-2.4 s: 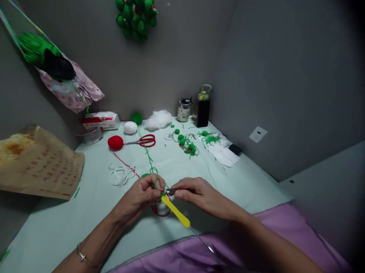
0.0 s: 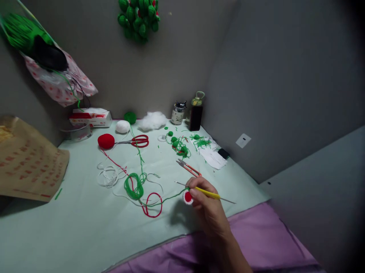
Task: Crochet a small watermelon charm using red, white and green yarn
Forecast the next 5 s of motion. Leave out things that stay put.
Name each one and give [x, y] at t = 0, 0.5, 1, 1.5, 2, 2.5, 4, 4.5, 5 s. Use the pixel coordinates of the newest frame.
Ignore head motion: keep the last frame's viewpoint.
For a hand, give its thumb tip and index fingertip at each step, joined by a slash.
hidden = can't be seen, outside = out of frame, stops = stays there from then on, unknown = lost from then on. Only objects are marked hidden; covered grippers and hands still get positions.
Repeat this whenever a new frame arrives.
yellow-handled crochet hook: [206, 193] [210, 204] [210, 207] [196, 200] [200, 198] [199, 188] [206, 195] [217, 219] [213, 232]
crocheted watermelon charm: [188, 197] [185, 210] [182, 200] [171, 200] [170, 202] [169, 203] [169, 205] [170, 204] [164, 204]
loose coil of green yarn: [134, 186] [134, 186] [129, 193] [125, 198] stops
right hand: [190, 190]/[192, 190] [188, 202]/[191, 200] [184, 195]/[186, 195] [175, 198]/[177, 198] [180, 197]/[176, 198] [188, 189]/[181, 194] [193, 196]/[182, 201] [191, 208]/[180, 207] [185, 214]/[173, 215]

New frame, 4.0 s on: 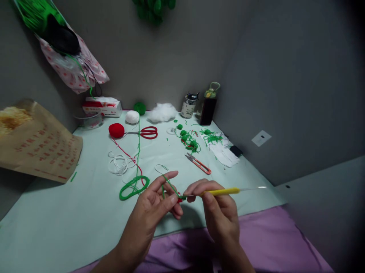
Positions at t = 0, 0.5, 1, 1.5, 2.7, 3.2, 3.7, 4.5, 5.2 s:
yellow-handled crochet hook: [221, 192] [234, 219] [229, 233] [233, 211] [225, 232] [219, 195] [214, 196] [213, 189] [194, 237]
left hand: [179, 190]/[178, 172] [181, 190]/[177, 171] [179, 192]/[173, 173] [178, 190]/[173, 171] [179, 193]/[170, 170] [175, 186]/[174, 170] [177, 191]/[177, 172] [179, 192]/[179, 177] [179, 192]/[175, 173]
right hand: [206, 192]/[194, 195] [204, 204]/[193, 202] [196, 209]/[184, 210] [204, 201]/[193, 202] [195, 208]/[182, 205] [198, 192]/[188, 194] [194, 193]/[185, 196] [195, 186]/[187, 188] [184, 208]/[174, 198]

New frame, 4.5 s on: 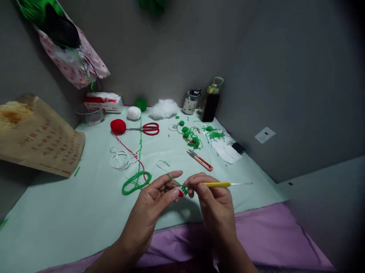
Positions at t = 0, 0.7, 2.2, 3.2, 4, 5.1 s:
yellow-handled crochet hook: [216, 184] [196, 231] [196, 228] [217, 181] [222, 191] [218, 214]
crocheted watermelon charm: [182, 191] [175, 194] hidden [181, 191] [177, 192] [174, 189]
loose coil of green yarn: [137, 183] [137, 183] [137, 183] [145, 182] [150, 178] [150, 179]
right hand: [197, 182]/[189, 184] [186, 203]/[176, 193] [187, 200]/[175, 191] [200, 180]/[191, 182] [198, 187]/[188, 190] [192, 198]/[180, 193]

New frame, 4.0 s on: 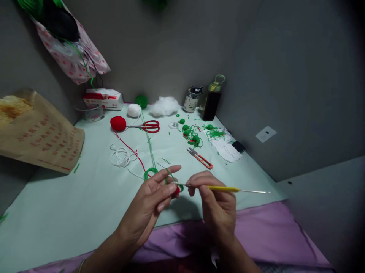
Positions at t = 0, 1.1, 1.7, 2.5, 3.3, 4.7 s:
yellow-handled crochet hook: [224, 189] [219, 212] [207, 215] [224, 190] [204, 219] [212, 210]
right hand: [199, 185]/[189, 187] [192, 195]/[181, 191] [188, 193]/[178, 187] [200, 187]/[190, 187] [189, 195]/[180, 186] [187, 192]/[178, 186]

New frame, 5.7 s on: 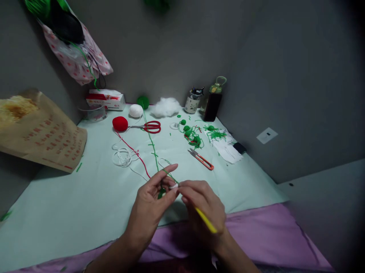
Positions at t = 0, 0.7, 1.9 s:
yellow-handled crochet hook: [206, 221] [218, 204] [218, 184]
loose coil of green yarn: [162, 192] [172, 204] [165, 206]
right hand: [187, 199]/[176, 191] [193, 188]/[184, 185] [198, 182]/[189, 186]

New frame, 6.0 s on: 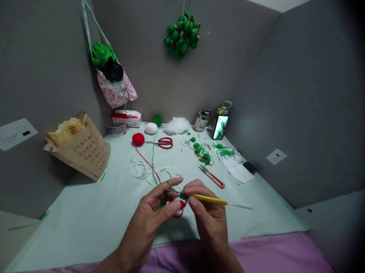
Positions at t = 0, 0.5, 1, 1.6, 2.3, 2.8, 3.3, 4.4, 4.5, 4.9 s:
yellow-handled crochet hook: [211, 200] [244, 199] [351, 208] [300, 204] [195, 165] [202, 165] [202, 168] [230, 191] [227, 194] [207, 187]
crocheted watermelon charm: [181, 202] [238, 206] [354, 217] [286, 205] [189, 185] [197, 183] [197, 189] [208, 211] [205, 209] [188, 204]
loose coil of green yarn: hidden [135, 198] [123, 163] [178, 184] [173, 174] [160, 156] [155, 155] [163, 160] stops
left hand: [181, 200]/[180, 181] [145, 175]/[142, 182] [129, 146]/[127, 146] [178, 178]/[180, 177] [172, 167]/[172, 170] [157, 149]/[156, 153] [154, 149]/[155, 151] [208, 195]/[204, 204] [203, 191]/[199, 203] [189, 188]/[183, 199]
right hand: [189, 199]/[184, 196] [241, 198]/[239, 196] [338, 206]/outside [290, 193]/[287, 194] [176, 171]/[177, 172] [188, 167]/[189, 173] [188, 176]/[190, 178] [205, 186]/[200, 173] [211, 193]/[197, 173] [204, 205]/[206, 180]

